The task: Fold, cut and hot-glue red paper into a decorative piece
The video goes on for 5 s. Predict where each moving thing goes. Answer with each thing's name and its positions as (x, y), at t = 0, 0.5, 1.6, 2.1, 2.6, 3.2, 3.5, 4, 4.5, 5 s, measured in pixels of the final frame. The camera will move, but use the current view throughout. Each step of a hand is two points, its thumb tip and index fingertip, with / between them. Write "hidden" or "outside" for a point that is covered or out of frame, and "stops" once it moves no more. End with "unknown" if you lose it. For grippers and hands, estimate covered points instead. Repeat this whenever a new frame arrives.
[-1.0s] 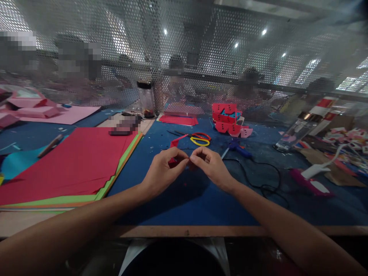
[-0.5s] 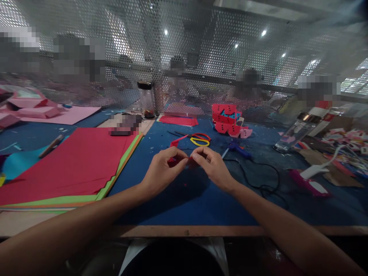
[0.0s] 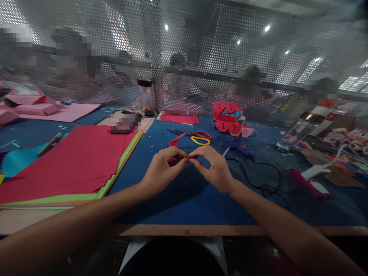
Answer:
right hand: (192, 160)/(190, 158) (192, 160)/(190, 158) (191, 161)/(191, 161) (192, 159)/(195, 160) (194, 159)/(196, 160) (193, 161)/(195, 162) stops

